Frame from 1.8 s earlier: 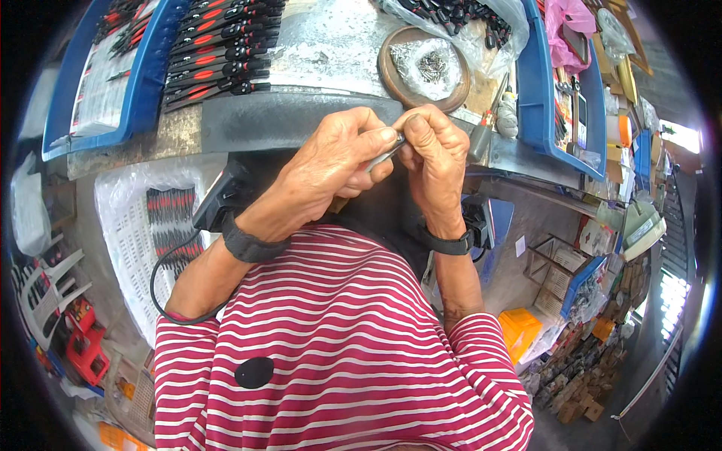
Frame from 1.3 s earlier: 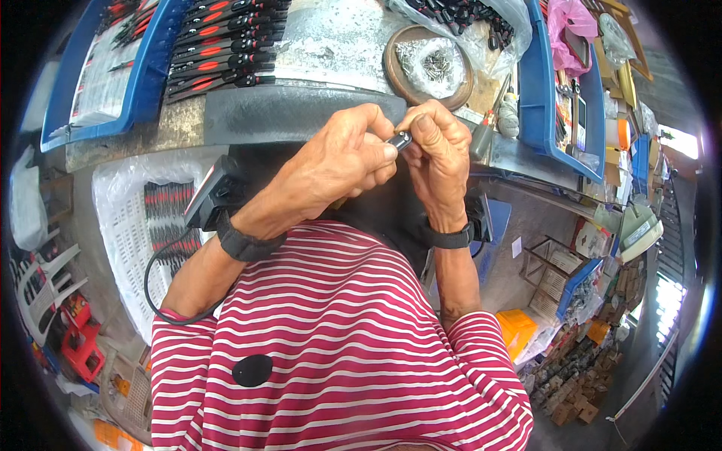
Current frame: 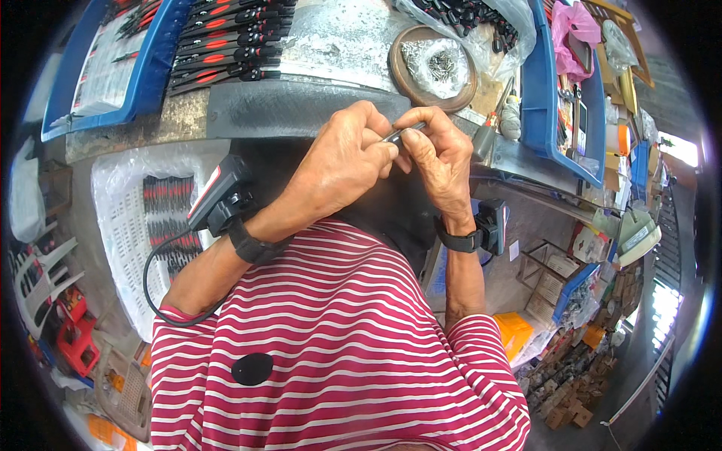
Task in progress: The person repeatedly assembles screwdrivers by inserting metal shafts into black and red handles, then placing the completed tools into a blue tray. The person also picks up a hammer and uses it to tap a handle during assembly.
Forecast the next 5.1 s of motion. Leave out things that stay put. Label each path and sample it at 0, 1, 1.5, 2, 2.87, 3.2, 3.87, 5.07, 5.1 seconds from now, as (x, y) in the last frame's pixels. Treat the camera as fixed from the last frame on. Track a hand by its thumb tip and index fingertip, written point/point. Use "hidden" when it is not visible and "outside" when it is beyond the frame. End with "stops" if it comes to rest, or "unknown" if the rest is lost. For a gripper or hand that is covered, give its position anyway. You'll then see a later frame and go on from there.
black and red assembled tool: (395, 136) (375, 139) (332, 112) outside outside outside hidden hidden hidden
black and red tool leg: (128, 56) (128, 56) (128, 56) (128, 56) (128, 56) (128, 56) (138, 60) outside outside
left hand: (391, 150)/(386, 142) (367, 144)/(367, 121) (309, 120)/(333, 84) (116, 43)/(127, 23) (131, 42)/(138, 31) (143, 50)/(152, 36) (151, 63)/(150, 53) (220, 35)/(230, 8) (228, 39)/(237, 12)
right hand: (404, 130)/(399, 127) (392, 148)/(382, 124) (357, 117)/(332, 96) outside outside outside outside (559, 108)/(556, 107) (558, 108)/(555, 107)

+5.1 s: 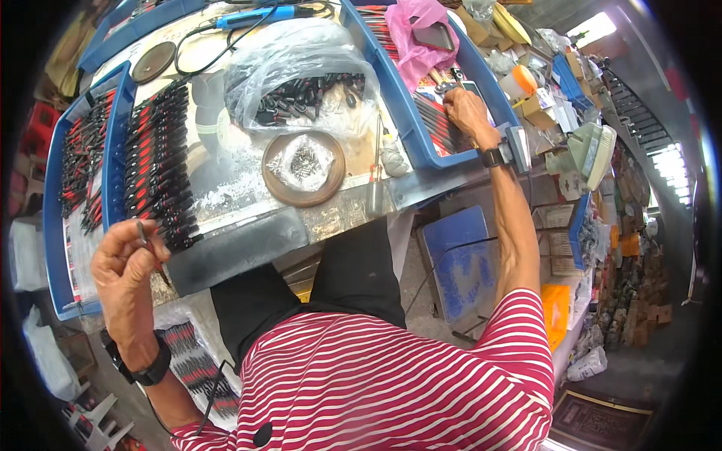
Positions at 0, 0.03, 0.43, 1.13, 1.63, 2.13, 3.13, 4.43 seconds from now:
black and red tool leg: (152, 250) (156, 251) (189, 263) (205, 284) (208, 289) (222, 277) (252, 274) (264, 291)
black and red pointed tool leg: hidden hidden hidden hidden (368, 243) (319, 289) (287, 265) (286, 281)
left hand: (146, 250)/(142, 220) (151, 252)/(147, 222) (194, 271)/(193, 247) (213, 261)/(222, 255) (227, 243)/(237, 241) (247, 255)/(249, 250) (261, 238)/(268, 244) (278, 250)/(277, 258)
right hand: (448, 103)/(446, 103) (447, 103)/(445, 103) (449, 104)/(449, 103) (466, 105)/(473, 94) (385, 239)/(361, 221) (309, 292)/(300, 279) (274, 265)/(278, 224) (285, 241)/(272, 228)

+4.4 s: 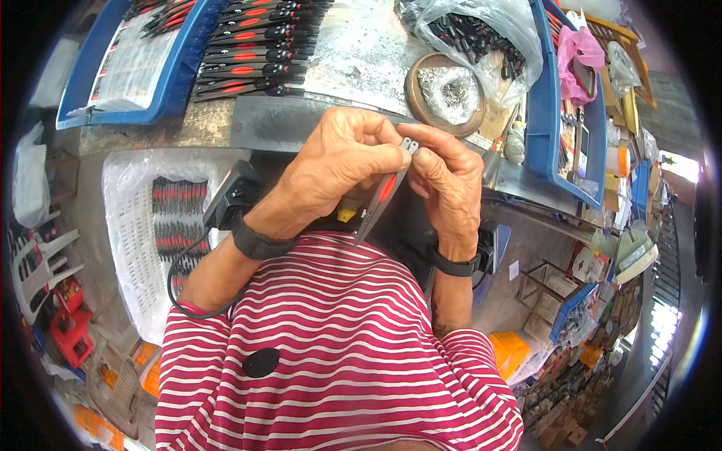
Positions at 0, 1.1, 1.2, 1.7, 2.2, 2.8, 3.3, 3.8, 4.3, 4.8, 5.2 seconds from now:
black and red tool leg: (382, 189) (407, 146) (410, 146) (409, 152) (407, 149) (404, 149) (391, 142) (383, 139) (387, 136) (396, 138) (402, 148)
black and red pointed tool leg: (389, 192) (411, 152) (412, 153) (409, 159) (407, 155) (405, 156) (392, 150) (386, 146) (390, 144) (399, 145) (405, 155)
black plastic cap: hidden hidden hidden hidden hidden hidden hidden hidden (499, 69) (439, 150) (428, 154)
left hand: (405, 156)/(394, 163) (398, 161)/(390, 150) (393, 163)/(388, 155) (379, 172)/(386, 162) (388, 166)/(383, 153) (385, 167)/(381, 151) (384, 156)/(376, 146) (374, 155)/(373, 139) (382, 151)/(379, 135) (389, 154)/(386, 138) (393, 164)/(392, 145)
right hand: (416, 151)/(404, 130) (430, 147)/(414, 137) (432, 147)/(417, 145) (420, 148)/(412, 153) (419, 151)/(409, 148) (421, 144)/(412, 148) (505, 77)/(498, 66) (467, 58)/(474, 43) (495, 73)/(502, 68) (453, 150)/(443, 134) (445, 148)/(432, 142)

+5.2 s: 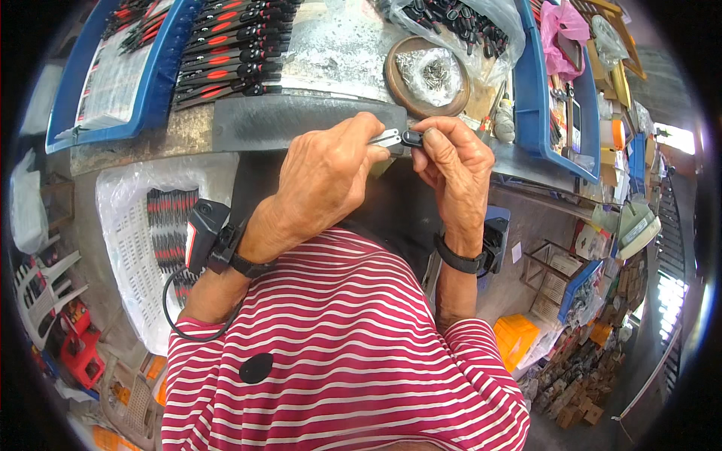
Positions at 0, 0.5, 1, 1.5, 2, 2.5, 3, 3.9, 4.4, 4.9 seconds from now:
black and red tool leg: (385, 135) (379, 154) (358, 177) hidden hidden hidden hidden hidden hidden (363, 149)
black and red pointed tool leg: (388, 142) (380, 159) (359, 182) hidden hidden hidden hidden hidden hidden hidden
black plastic cap: (412, 139) (397, 154) (376, 178) (367, 215) (361, 224) (352, 246) (353, 240) (354, 245) (364, 199) (387, 148)
left hand: (377, 153)/(374, 133) (373, 165)/(372, 151) (357, 191)/(355, 172) (357, 227)/(349, 209) (349, 236)/(341, 219) (336, 254)/(332, 238) (343, 251)/(340, 236) (342, 256)/(342, 241) (355, 209)/(349, 197) (375, 158)/(373, 141)
right hand: (429, 131)/(416, 126) (411, 142)/(398, 141) (388, 185)/(383, 170) (372, 225)/(378, 215) (364, 231)/(365, 217) (357, 253)/(355, 241) (356, 248)/(360, 237) (362, 250)/(361, 244) (371, 207)/(374, 193) (451, 93)/(451, 87)

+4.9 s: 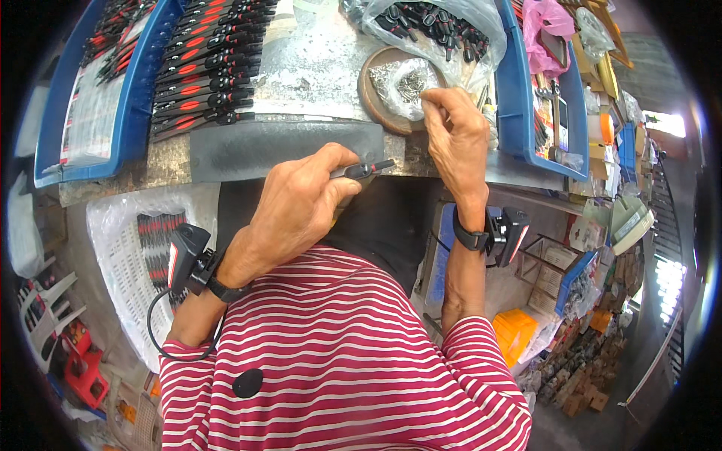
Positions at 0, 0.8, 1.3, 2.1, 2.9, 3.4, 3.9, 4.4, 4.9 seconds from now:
black and red tool leg: (340, 173) (341, 161) (354, 148) (359, 142) (357, 147) (354, 155) (352, 163) (350, 172) (359, 181)
black plastic cap: (363, 170) (369, 152) (372, 138) (372, 133) (371, 136) (372, 149) (376, 168) (369, 169) (376, 181)
left hand: (352, 181)/(349, 163) (354, 170)/(350, 156) (357, 152)/(359, 144) (365, 144)/(362, 137) (359, 151)/(355, 143) (362, 161)/(362, 150) (367, 177)/(365, 160) (363, 180)/(358, 158) (361, 196)/(362, 169)
right hand: (429, 104)/(429, 98) (416, 92)/(418, 92) (422, 92)/(424, 92) (387, 131)/(386, 126) (382, 137)/(394, 117) (382, 143)/(380, 125) (396, 158)/(380, 148) (384, 166)/(378, 152) (383, 190)/(381, 163)

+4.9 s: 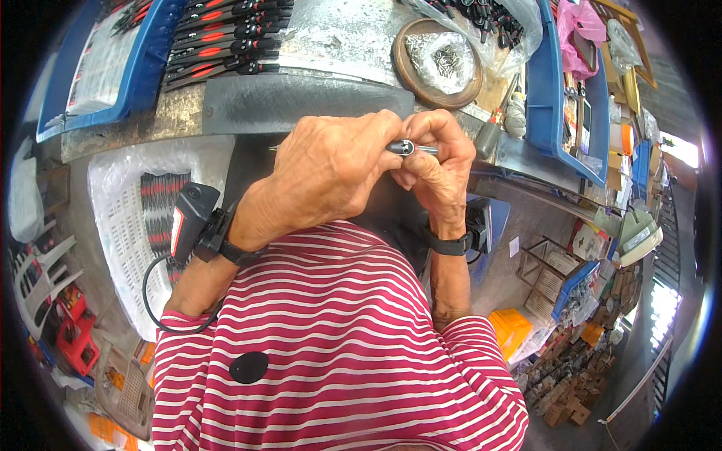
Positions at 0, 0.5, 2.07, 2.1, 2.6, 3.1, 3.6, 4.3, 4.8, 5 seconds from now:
black and red tool leg: (386, 147) (381, 149) (362, 127) (361, 127) (365, 123) (368, 121) hidden hidden hidden hidden
black plastic cap: (405, 148) (397, 148) (384, 124) (384, 123) (385, 118) (387, 115) (385, 121) (383, 122) (385, 131) (382, 134)
left hand: (387, 162)/(391, 134) (385, 164)/(386, 137) (374, 136)/(368, 113) (373, 136)/(368, 112) (373, 131)/(369, 110) (368, 127)/(367, 115) (371, 131)/(371, 113) (370, 133)/(366, 113) (369, 143)/(368, 124) (370, 143)/(372, 128)
right hand: (413, 156)/(411, 130) (398, 154)/(402, 133) (450, 72)/(449, 67) (448, 72)/(448, 68) (450, 67)/(454, 69) (435, 107)/(433, 102) (400, 127)/(405, 119) (396, 124)/(402, 111) (397, 130)/(391, 116) (394, 126)/(386, 120)

